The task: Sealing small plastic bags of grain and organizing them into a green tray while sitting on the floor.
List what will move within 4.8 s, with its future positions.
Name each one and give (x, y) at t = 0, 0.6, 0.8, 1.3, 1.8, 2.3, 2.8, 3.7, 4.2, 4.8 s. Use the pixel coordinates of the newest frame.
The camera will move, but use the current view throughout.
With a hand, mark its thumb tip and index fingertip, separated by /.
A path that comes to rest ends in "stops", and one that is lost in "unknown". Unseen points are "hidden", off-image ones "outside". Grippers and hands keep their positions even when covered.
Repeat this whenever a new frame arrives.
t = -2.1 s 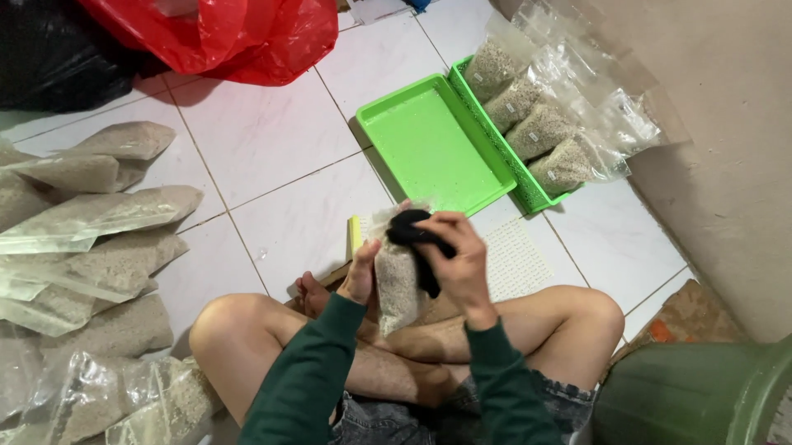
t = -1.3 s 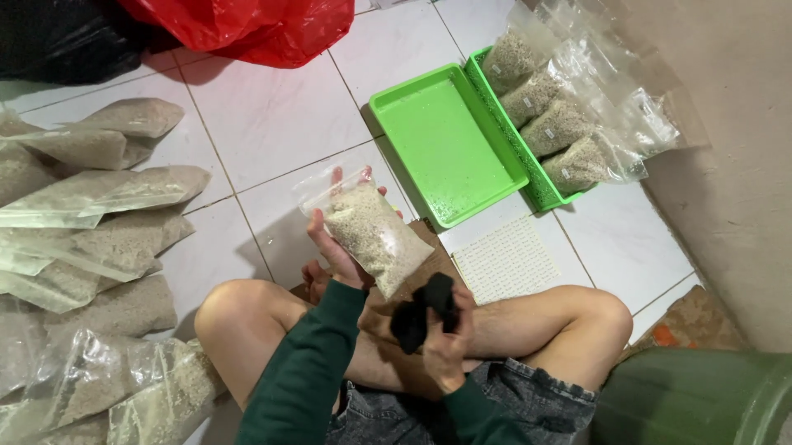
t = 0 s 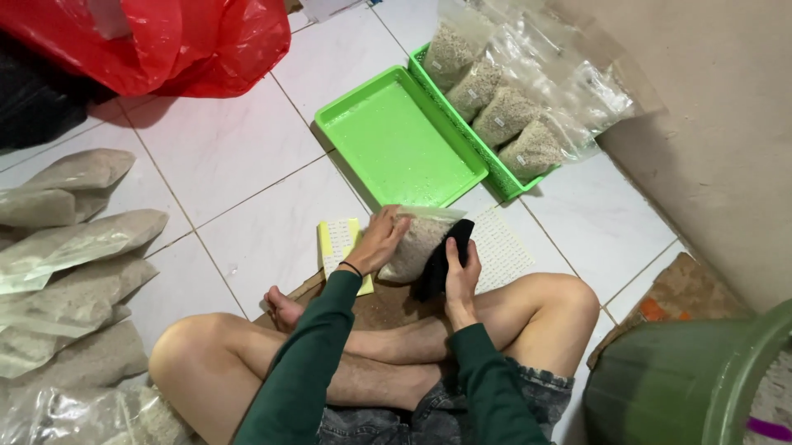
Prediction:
small clear bag of grain: (418, 244) (425, 226) (422, 230) (381, 224) stops
black cloth: (441, 261) (444, 257) (447, 258) (441, 266) (357, 299) (346, 317) stops
yellow sheet of label stickers: (340, 248) (340, 248) (340, 248) (340, 248) (331, 242) (348, 222) (381, 239) (365, 249) (366, 249) (357, 248)
left hand: (407, 216)/(400, 208) (397, 202)/(385, 197) (387, 208)/(377, 204) (327, 257)/(309, 236) (318, 251)/(303, 228) (338, 236)/(314, 208) (373, 246)/(360, 229) (372, 250)/(368, 249) (371, 247)/(368, 245) (347, 237)/(350, 245)
right hand: (448, 239)/(461, 238) (440, 241)/(449, 236) (451, 241)/(457, 237) (453, 246)/(454, 247) (370, 308)/(370, 293) (386, 270)/(386, 259) (400, 238)/(400, 233) (385, 252)/(380, 251) (379, 253)/(374, 254) (383, 252)/(380, 250)

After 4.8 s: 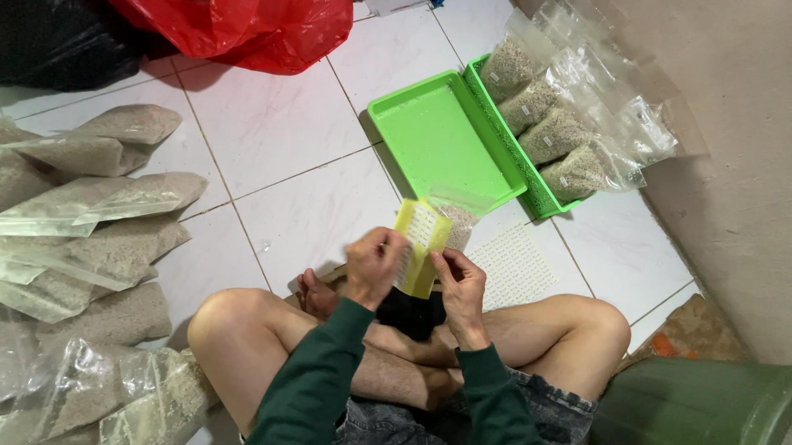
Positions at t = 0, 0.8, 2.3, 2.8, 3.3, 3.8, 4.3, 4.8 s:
yellow sheet of label stickers: (420, 246) (421, 244) (420, 249) (364, 251) stops
tiny white label sticker: hidden hidden (393, 250) (412, 247) (425, 243) (457, 253) (453, 246) (451, 247)
left hand: (398, 234)/(399, 242) (419, 247)/(419, 245) (409, 240)/(408, 241) (402, 234)/(402, 239) (424, 245)/(420, 249) (409, 242)/(408, 243) (433, 256)/(411, 222) (445, 244)/(419, 215)
right hand: (434, 254)/(429, 252) (434, 250)/(429, 247) (435, 255)/(430, 250) (419, 250)/(412, 248) (431, 251)/(424, 250) (460, 256)/(457, 257) (459, 248)/(461, 252) (461, 249)/(460, 252)

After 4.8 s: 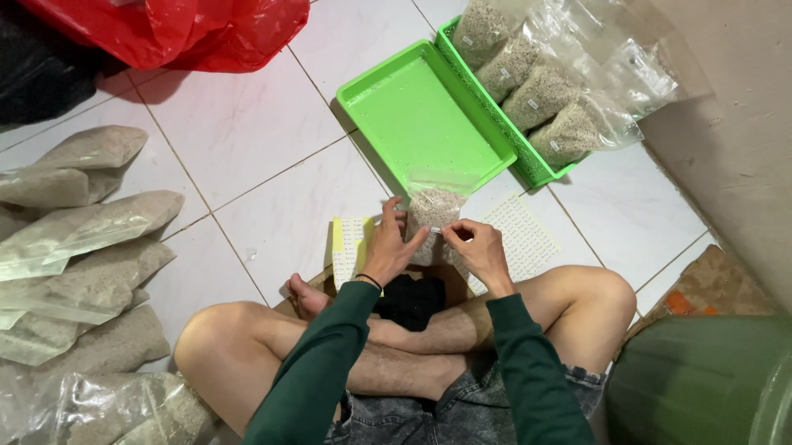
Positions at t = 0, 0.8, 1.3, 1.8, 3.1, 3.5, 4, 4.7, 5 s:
small clear bag of grain: (434, 214) (434, 215) (433, 214) (434, 214) (454, 42) (452, 42) (452, 48) (449, 49) (438, 56)
tiny white label sticker: (434, 230) (438, 229) (435, 231) hidden (439, 43) (435, 40) (436, 43) (433, 41) hidden
left hand: (427, 228)/(398, 200) (431, 226)/(401, 200) (430, 226)/(402, 200) (425, 223)/(402, 203) (411, 206)/(410, 186) (421, 213)/(416, 183) (420, 220)/(427, 196) (411, 222)/(428, 197) (412, 217)/(416, 183)
right hand: (445, 232)/(445, 234) (445, 227)/(459, 217) (438, 229)/(464, 212) (430, 227)/(462, 208) (425, 59)/(470, 50) (423, 55)/(469, 41) (427, 59)/(471, 41) (432, 53)/(472, 47) (416, 110)/(428, 102)

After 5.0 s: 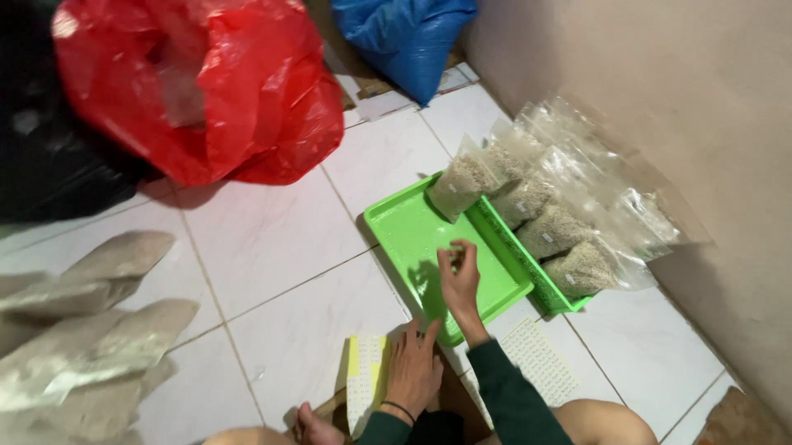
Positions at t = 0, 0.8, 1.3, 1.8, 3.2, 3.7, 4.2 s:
small clear bag of grain: hidden hidden hidden hidden (503, 444) (463, 418) (457, 417)
left hand: (432, 360)/(437, 323) outside/(321, 424) outside outside (477, 407)/(463, 397) (444, 392)/(438, 390) (430, 381)/(425, 383)
right hand: (440, 254)/(451, 246) (385, 375)/(380, 361) (305, 435)/(298, 442) outside (475, 427)/(488, 406) (482, 394)/(479, 389) (477, 372)/(474, 375)

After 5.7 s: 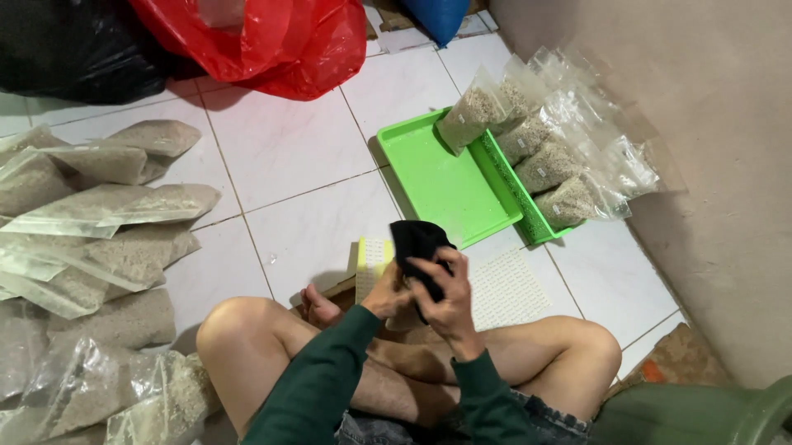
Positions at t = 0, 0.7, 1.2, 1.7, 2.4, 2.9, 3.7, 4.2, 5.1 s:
black cloth: (422, 255) (445, 249) (498, 258) (402, 239) (397, 295) (398, 271) (452, 299) (400, 319) (436, 310)
small clear bag of grain: (407, 300) (427, 290) (432, 287) (421, 265) (401, 250) (412, 241) (404, 257) (393, 244) (412, 262)
left hand: (424, 294)/(414, 247) (440, 319)/(445, 278) (443, 304)/(438, 232) (374, 237)/(404, 235) (352, 233)/(382, 208) (362, 218)/(402, 217) (347, 235)/(387, 214) (390, 238)/(366, 207) (385, 233)/(402, 227)
right hand: (411, 279)/(414, 260) (456, 255)/(457, 251) (508, 258)/(516, 250) (393, 260)/(392, 241) (396, 334)/(395, 323) (416, 293)/(407, 276) (457, 312)/(467, 297) (410, 313)/(415, 297) (411, 321)/(437, 308)

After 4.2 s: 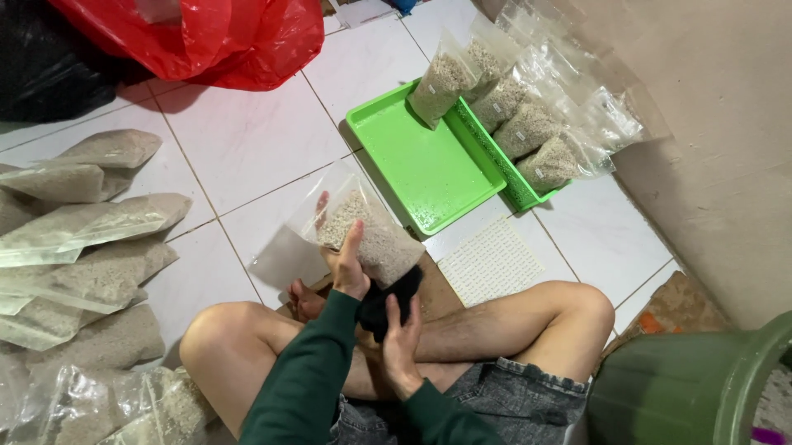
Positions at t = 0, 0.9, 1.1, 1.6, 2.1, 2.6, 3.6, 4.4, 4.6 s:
black cloth: (386, 305) (421, 292) (387, 299) (379, 218) (457, 212) (418, 211) (416, 286) (411, 309) (391, 285)
small clear bag of grain: (364, 232) (385, 248) (373, 240) (392, 292) (389, 270) (385, 268) (360, 248) (346, 237) (377, 236)
left hand: (358, 227)/(330, 198) (351, 223)/(372, 213) (326, 212)/(388, 204) (366, 237)/(374, 222) (359, 241)/(387, 205) (347, 245)/(369, 225) (329, 247)/(325, 198) (331, 241)/(311, 192) (351, 242)/(363, 194)
right hand: (390, 300)/(396, 283) (394, 307)/(418, 291) (372, 326)/(373, 301) (378, 220)/(369, 205) (464, 213)/(462, 200) (424, 215)/(419, 201) (442, 283)/(436, 267) (412, 322)/(414, 305) (386, 307)/(386, 289)

